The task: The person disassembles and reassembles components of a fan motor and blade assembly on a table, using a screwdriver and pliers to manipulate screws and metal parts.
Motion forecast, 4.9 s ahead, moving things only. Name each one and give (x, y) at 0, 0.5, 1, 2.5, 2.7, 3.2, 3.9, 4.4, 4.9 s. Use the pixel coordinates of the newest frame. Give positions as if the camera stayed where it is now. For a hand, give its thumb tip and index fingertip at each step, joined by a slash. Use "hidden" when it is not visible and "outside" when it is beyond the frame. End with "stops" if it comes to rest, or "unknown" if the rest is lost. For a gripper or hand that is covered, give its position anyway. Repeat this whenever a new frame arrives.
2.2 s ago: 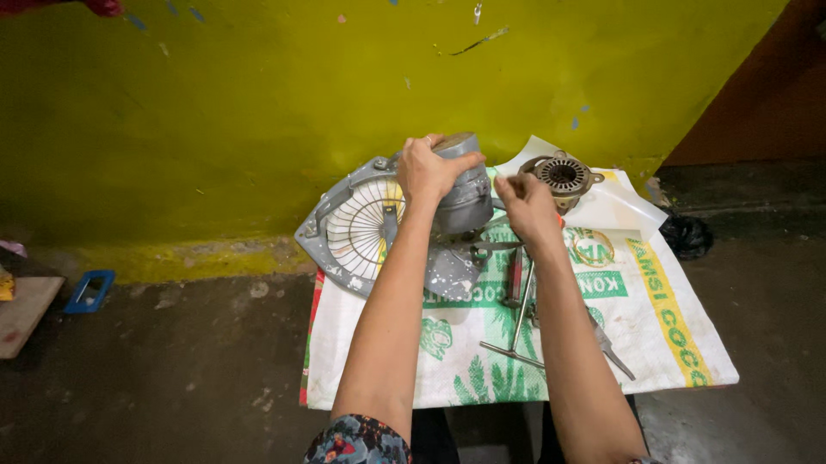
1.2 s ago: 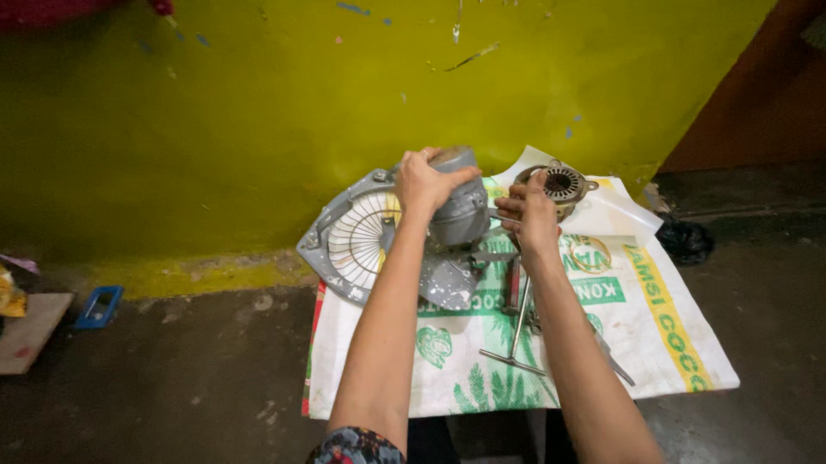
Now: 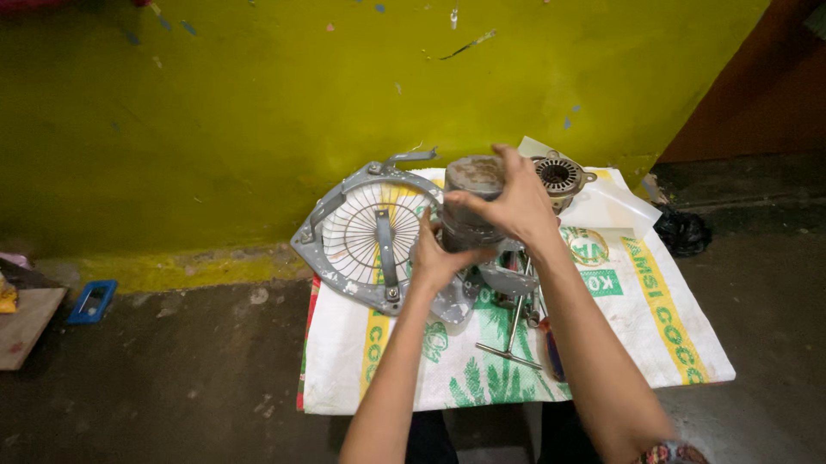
grey fan motor with blades: (472, 232) (472, 236) (498, 196) (467, 237) (463, 238) (468, 240) stops
left hand: (488, 253)/(431, 206) (457, 274)/(436, 263) (440, 209)/(429, 203) (458, 242)/(425, 240) (470, 235)/(433, 234) (477, 233)/(448, 234) (473, 230)/(449, 249) (471, 231)/(456, 243) (468, 237)/(450, 225)
right hand: (454, 200)/(501, 149) (454, 217)/(502, 160) (527, 213)/(580, 145) (463, 271)/(494, 226) (458, 274)/(490, 229) (456, 267)/(496, 226) (448, 279)/(496, 249) stops

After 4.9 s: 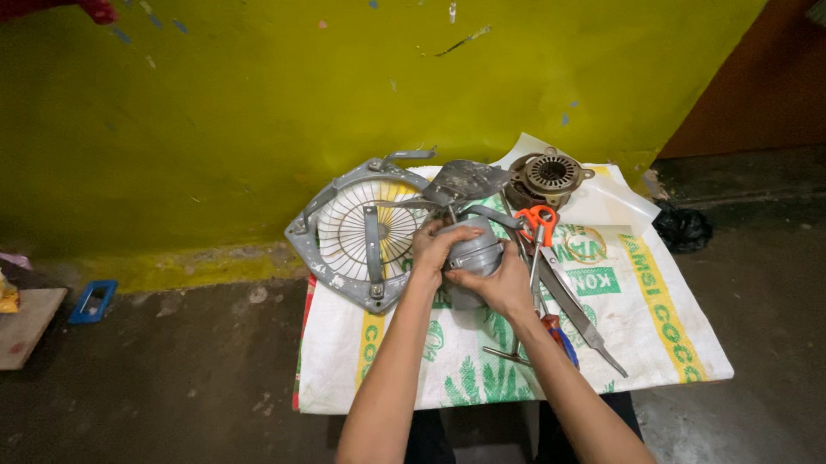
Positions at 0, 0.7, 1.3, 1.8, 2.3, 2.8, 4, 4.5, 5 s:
grey fan motor with blades: (470, 237) (484, 217) (484, 217) (474, 219) (469, 220) (472, 218) (471, 217) (476, 218) (478, 215)
left hand: (468, 233)/(450, 221) (501, 264)/(477, 244) (435, 238)/(440, 230) (451, 186)/(425, 171) (449, 196)/(446, 175) (444, 186)/(441, 177) (453, 203)/(445, 190) (473, 223)/(450, 239) (463, 225)/(445, 237)
right hand: (451, 278)/(494, 246) (474, 286)/(483, 247) (560, 192)/(554, 188) (490, 216)/(478, 180) (456, 221)/(488, 183) (482, 202)/(486, 175) (484, 214)/(488, 173) (486, 204)/(489, 177) (498, 183)/(523, 164)

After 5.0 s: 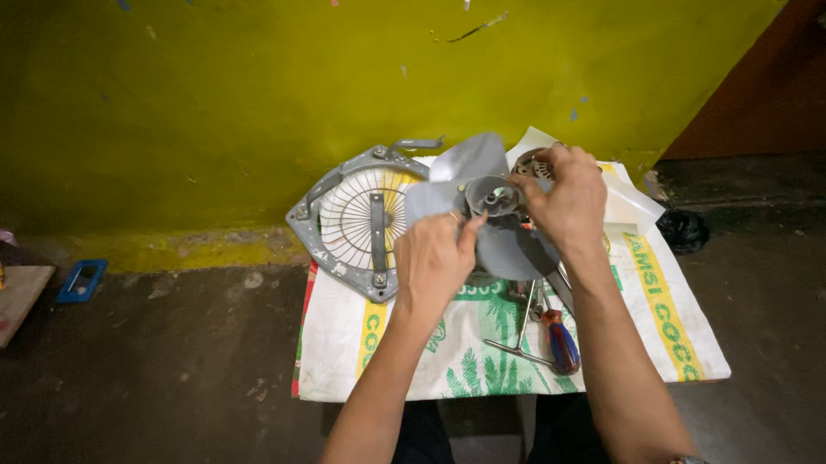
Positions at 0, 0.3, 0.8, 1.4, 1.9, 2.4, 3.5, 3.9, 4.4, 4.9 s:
left hand: (475, 219)/(455, 230) (458, 198)/(454, 165) (469, 222)/(447, 205) (458, 221)/(452, 185) (466, 206)/(454, 192) (464, 225)/(443, 196) (463, 227)/(460, 207) (459, 222)/(457, 207) (461, 221)/(461, 207) (461, 223)/(467, 191)
right hand: (512, 178)/(539, 159) (499, 194)/(522, 173) (501, 193)/(505, 180) (491, 208)/(505, 185) (492, 206)/(503, 185) (509, 200)/(493, 155) (507, 201)/(495, 189) (509, 208)/(495, 190) (509, 206)/(488, 191) (509, 203)/(498, 191)

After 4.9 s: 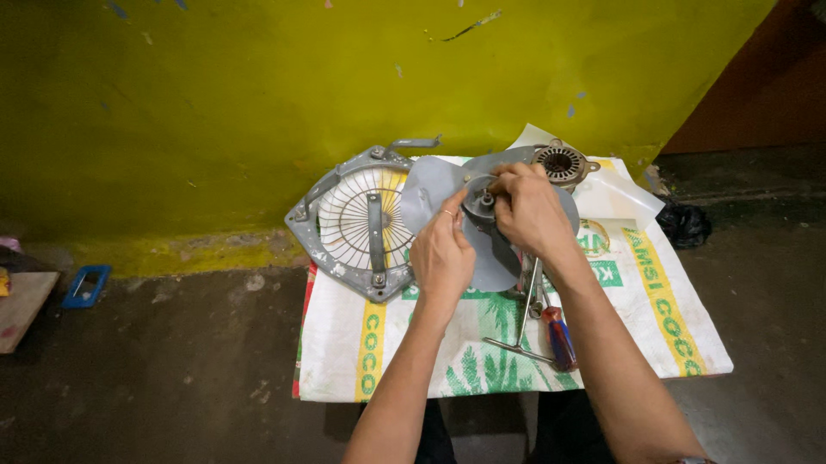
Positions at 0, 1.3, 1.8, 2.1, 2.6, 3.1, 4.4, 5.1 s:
left hand: (456, 220)/(461, 188) (484, 197)/(480, 184) (476, 194)/(472, 189) (476, 183)/(470, 188) (476, 167)/(471, 161) (479, 170)/(471, 166) (476, 172)/(467, 173) (476, 197)/(461, 180)
right hand: (503, 199)/(492, 188) (496, 198)/(490, 188) (502, 198)/(495, 185) (530, 182)/(511, 169) (512, 196)/(495, 188) (505, 190)/(498, 184) (507, 188)/(500, 185) (543, 240)/(543, 233)

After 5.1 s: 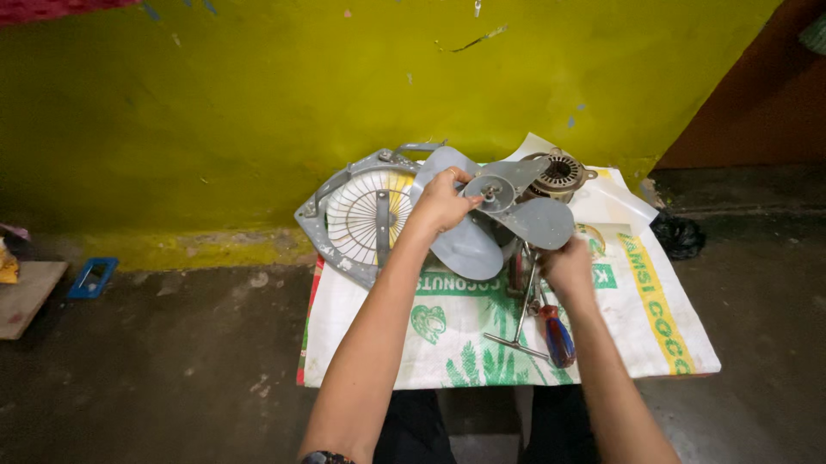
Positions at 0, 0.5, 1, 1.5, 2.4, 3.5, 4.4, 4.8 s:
grey fan frame with wire grille: (376, 222) (376, 222) (376, 222) (376, 222) (376, 222) (374, 211) (391, 182) (385, 183)
left hand: (484, 199)/(469, 183) (475, 205)/(457, 206) (474, 210)/(443, 200) (499, 214)/(484, 197) (475, 178)/(472, 164) (459, 186)/(436, 191) (491, 207)/(501, 145) (489, 206)/(491, 143)
right hand: (546, 243)/(545, 237) (514, 244)/(518, 238) (561, 138)/(523, 145) (464, 192)/(457, 182) (465, 211)/(446, 177) (458, 225)/(477, 161) (487, 220)/(491, 174) (489, 219)/(489, 165)

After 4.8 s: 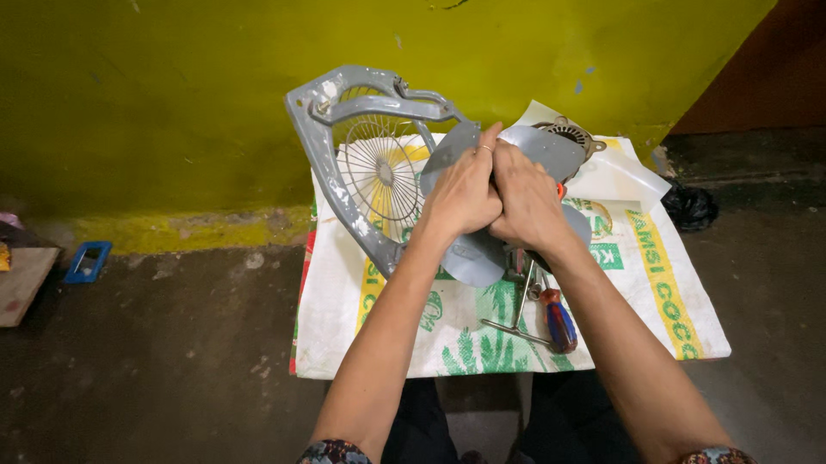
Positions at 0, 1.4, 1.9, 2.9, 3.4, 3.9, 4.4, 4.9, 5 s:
grey fan motor with blades: (497, 201) (488, 194) (493, 191) (491, 189) (496, 181) (492, 181) (486, 189) (487, 184) (488, 179)
grey fan frame with wire grille: (377, 168) (364, 261) stops
left hand: (492, 189)/(494, 120) (479, 147)/(461, 117) (488, 156)/(463, 124) (477, 161)/(444, 136) (472, 160)/(433, 143) (455, 172)/(419, 157) (473, 223)/(448, 211) (441, 166)/(417, 167) (434, 159)/(409, 160)
right hand: (492, 204)/(492, 145) (463, 213)/(486, 126) (472, 215)/(489, 112) (491, 186)/(497, 168) (503, 175)/(504, 172) (500, 174)/(501, 165) (487, 188)/(485, 172) (477, 183)/(487, 147) (463, 209)/(482, 138)

